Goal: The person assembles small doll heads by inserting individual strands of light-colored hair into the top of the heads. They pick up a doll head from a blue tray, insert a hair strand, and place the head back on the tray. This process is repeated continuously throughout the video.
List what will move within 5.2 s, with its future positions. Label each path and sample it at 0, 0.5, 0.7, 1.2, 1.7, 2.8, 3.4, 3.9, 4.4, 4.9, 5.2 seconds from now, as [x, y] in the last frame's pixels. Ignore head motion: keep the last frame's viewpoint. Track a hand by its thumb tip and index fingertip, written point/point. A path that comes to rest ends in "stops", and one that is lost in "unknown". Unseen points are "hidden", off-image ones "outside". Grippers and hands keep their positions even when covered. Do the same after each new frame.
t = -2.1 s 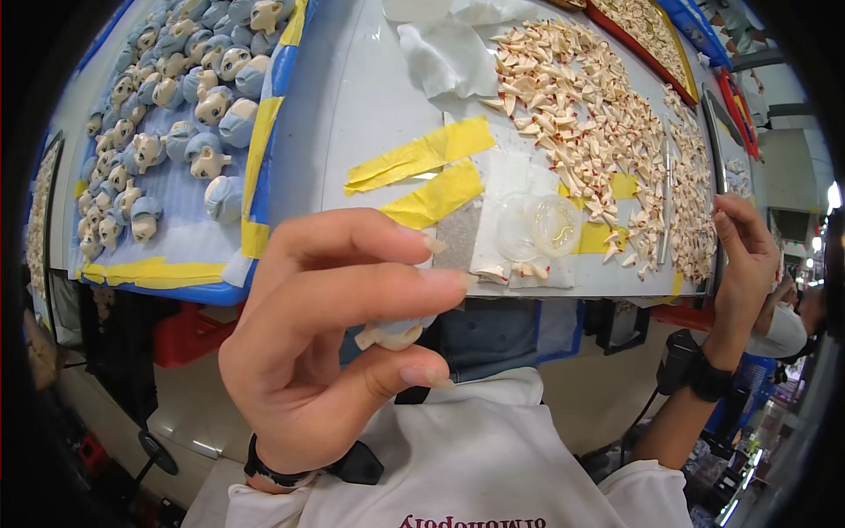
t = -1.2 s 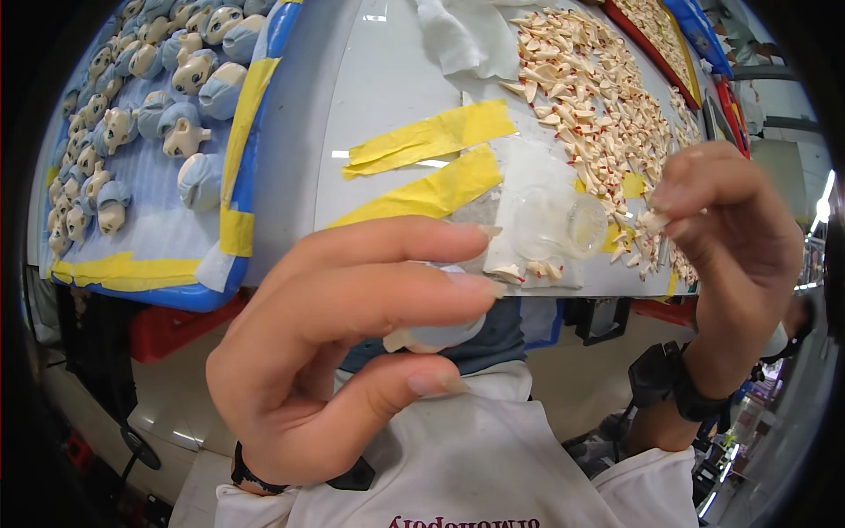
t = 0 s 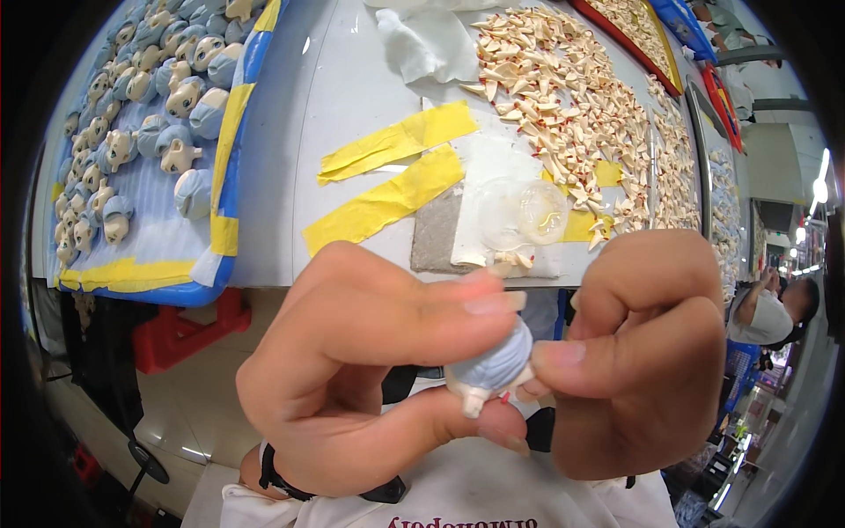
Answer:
blue-haired doll head: [488, 362] [367, 302] [357, 298] [363, 318] [407, 343] [447, 344] [465, 369] [472, 365] [536, 343] [724, 243] hidden
small cream piece with red tip: [523, 378] [398, 313] [318, 306] [345, 328] [371, 348] hidden [422, 373] [434, 377] hidden hidden hidden
small cream piece with red tip: hidden hidden hidden hidden [660, 223] [549, 215] [504, 378] [505, 373] hidden hidden hidden
left hand: [494, 408]/[459, 321] [454, 390]/[342, 250] [430, 351]/[333, 225] [423, 398]/[385, 277] [455, 443]/[372, 294] [476, 426]/[428, 280] [481, 445]/[427, 326] [492, 446]/[444, 325] [535, 399]/[543, 364] [84, 214]/[68, 154] [139, 211]/[104, 127]
right hand: [546, 338]/[558, 361] [661, 211]/[678, 171] [624, 183]/[618, 155] [668, 165]/[661, 156] [667, 231]/[684, 211] [585, 226]/[595, 212] [523, 365]/[535, 361] [538, 350]/[531, 358] [504, 462]/[519, 292] [725, 256]/[723, 239] [681, 121]/[675, 84]

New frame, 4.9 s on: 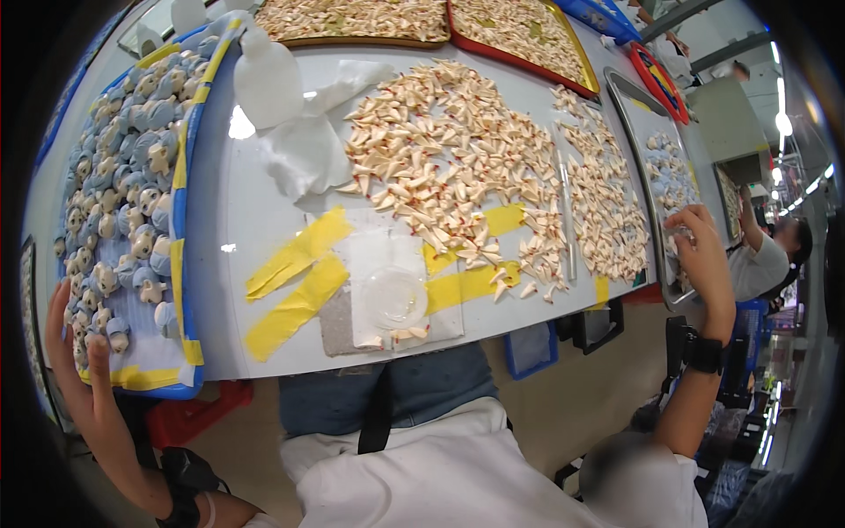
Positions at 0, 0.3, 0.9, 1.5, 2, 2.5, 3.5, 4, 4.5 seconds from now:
blue-haired doll head: hidden hidden hidden [122, 230] [139, 337] [144, 330] [146, 336] [158, 347] [151, 342]
translucent plastic glue bottle: [268, 81] [268, 81] [308, 72] [547, 212] [535, 230] [535, 245] [330, 40] [265, 70] [265, 70]
left hand: [92, 335]/[66, 286] [133, 331]/[89, 265] [113, 190]/[123, 139] [120, 255]/[117, 225] [156, 355]/[129, 303] [164, 352]/[138, 288] [173, 370]/[149, 304] [191, 380]/[159, 315] [175, 375]/[153, 310]
right hand: [683, 240]/[678, 223] [572, 134]/[558, 95] [293, 77]/[293, 56] [572, 221]/[528, 178] [554, 221]/[528, 182] [548, 251]/[553, 186] [347, 49]/[336, 2] [434, 82]/[412, 59] [483, 85]/[478, 80]

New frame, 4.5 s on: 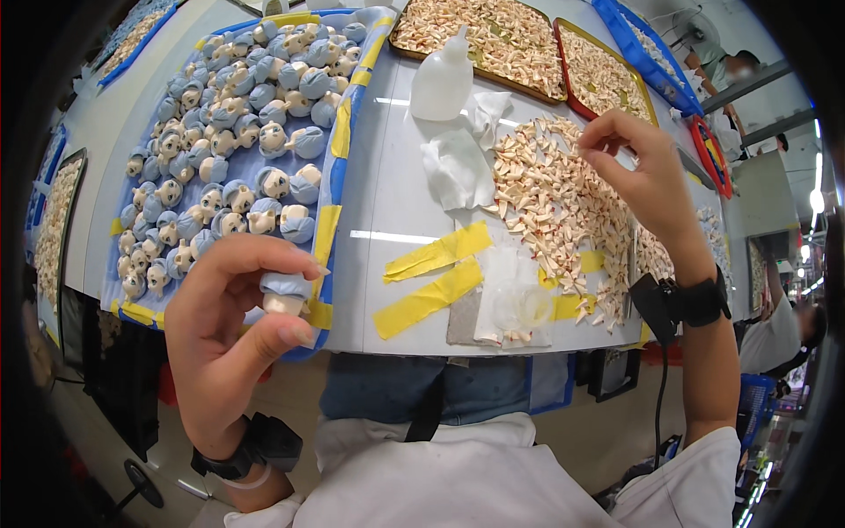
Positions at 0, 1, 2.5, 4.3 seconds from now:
blue-haired doll head: [285, 293] [462, 392] [486, 379] [461, 388]
small cream piece with red tip: [580, 149] [546, 304] [540, 393] [492, 391]
left hand: [315, 332]/[291, 263] [485, 435]/[473, 370] [485, 417]/[465, 331] [458, 410]/[431, 346]
right hand: [597, 151]/[594, 146] [563, 309]/[575, 292] [539, 402]/[566, 373] [678, 296]/[683, 276]

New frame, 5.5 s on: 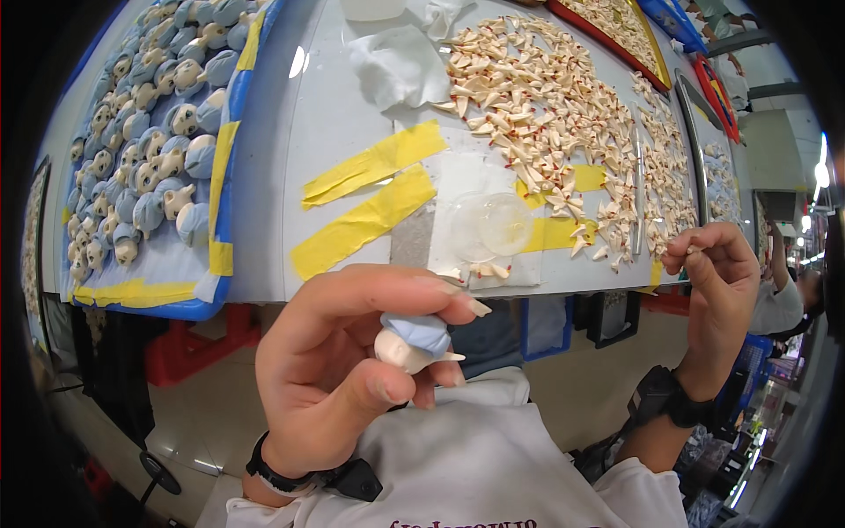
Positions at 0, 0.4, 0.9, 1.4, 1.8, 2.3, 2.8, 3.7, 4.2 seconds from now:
blue-haired doll head: [412, 341] [414, 358] [390, 377] [446, 381] [474, 408] [526, 373] [721, 244] hidden hidden
small cream piece with red tip: [693, 249] [665, 226] [525, 224] [529, 431] [501, 414] hidden hidden hidden hidden
left hand: [415, 392]/[409, 276] [415, 392]/[417, 286] [430, 470]/[396, 332] [461, 454]/[441, 339] [487, 446]/[473, 374] [516, 410]/[527, 365] [119, 265]/[99, 204] [130, 181]/[131, 156] [133, 217]/[139, 175]
right hand: [691, 248]/[696, 231] [663, 231]/[678, 213] [555, 230]/[564, 204] [511, 461]/[575, 398] [500, 397]/[535, 394] [513, 447]/[542, 306] [721, 250]/[721, 232] [675, 199]/[678, 192] [677, 195]/[675, 184]

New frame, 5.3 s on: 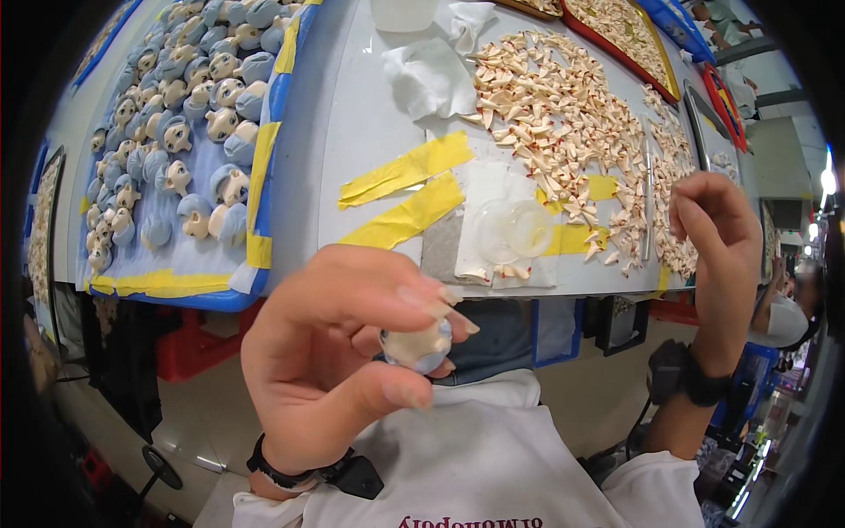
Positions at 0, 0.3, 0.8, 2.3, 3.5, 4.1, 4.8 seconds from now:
blue-haired doll head: [416, 342] [446, 340] [422, 338] [465, 349] [427, 334] [430, 327] [455, 347]
small cream piece with red tip: hidden [664, 273] [679, 280] [634, 247] [632, 224] [554, 228] [487, 349]
left hand: [434, 426]/[392, 281] [474, 399]/[429, 257] [447, 408]/[413, 299] [495, 377]/[471, 319] [455, 367]/[420, 294] [467, 373]/[430, 269] [510, 402]/[445, 286]
right hand: [683, 203]/[679, 189] [680, 266]/[667, 241] [672, 294]/[663, 258] [651, 254]/[643, 233] [623, 242]/[652, 218] [584, 235]/[584, 226] [493, 360]/[514, 347]

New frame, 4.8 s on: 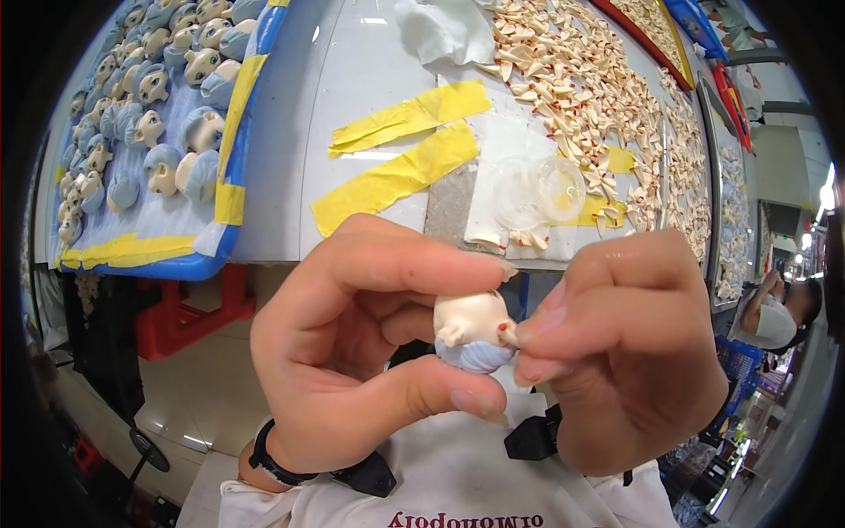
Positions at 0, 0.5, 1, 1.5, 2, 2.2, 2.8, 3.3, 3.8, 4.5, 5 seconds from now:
blue-haired doll head: [473, 330] [439, 317] [430, 276] [434, 283] [422, 311] [417, 314] [431, 306] [430, 333] [409, 333] [409, 338] [431, 315]
small cream piece with red tip: [510, 333] [477, 337] hidden hidden hidden hidden hidden [393, 314] [370, 313] [368, 322] [385, 301]
small cream piece with red tip: hidden hidden hidden hidden hidden hidden hidden [713, 183] [731, 247] [695, 192] [642, 185]
left hand: [544, 402]/[458, 252] [494, 419]/[412, 265] [419, 337]/[396, 243] [469, 346]/[395, 218] [442, 376]/[406, 260] [435, 380]/[411, 269] [475, 366]/[409, 248] [467, 423]/[416, 270] [450, 421]/[405, 275] [441, 431]/[412, 294] [467, 420]/[434, 271]
right hand: [515, 346]/[547, 331] [693, 239]/[701, 218] [681, 208]/[682, 190] [702, 195]/[704, 186] [684, 195]/[687, 185] [685, 195]/[684, 182] [703, 191]/[699, 177] [722, 178]/[718, 174] [747, 270]/[742, 228] [719, 199]/[710, 176] [640, 187]/[664, 163]

